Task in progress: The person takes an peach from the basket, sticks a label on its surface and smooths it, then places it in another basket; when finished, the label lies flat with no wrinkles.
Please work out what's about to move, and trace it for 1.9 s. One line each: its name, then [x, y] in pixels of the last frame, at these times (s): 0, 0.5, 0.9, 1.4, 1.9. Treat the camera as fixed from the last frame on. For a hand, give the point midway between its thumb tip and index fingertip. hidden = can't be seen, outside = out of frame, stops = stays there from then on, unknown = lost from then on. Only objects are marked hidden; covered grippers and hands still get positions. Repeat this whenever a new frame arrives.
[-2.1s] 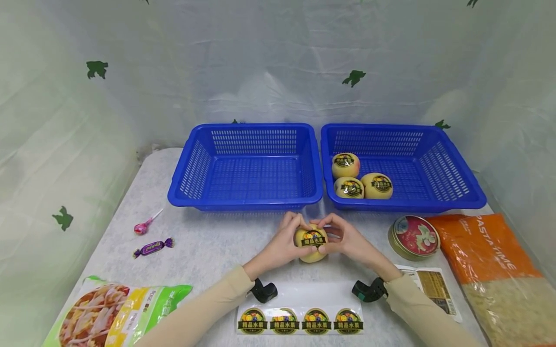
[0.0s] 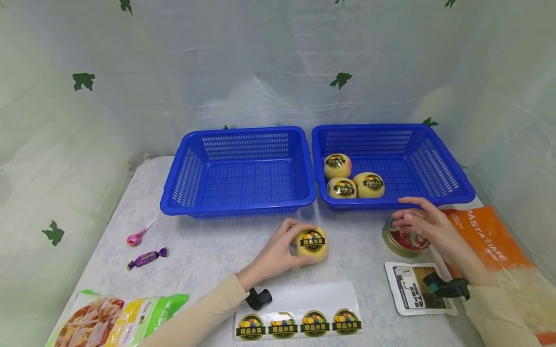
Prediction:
yellow peach with a label: [312, 245] [355, 178] [365, 148] [362, 150] [366, 157]
left hand: [309, 242] [351, 176] [362, 143] [361, 146] [361, 154]
right hand: [393, 208] [425, 197] stops

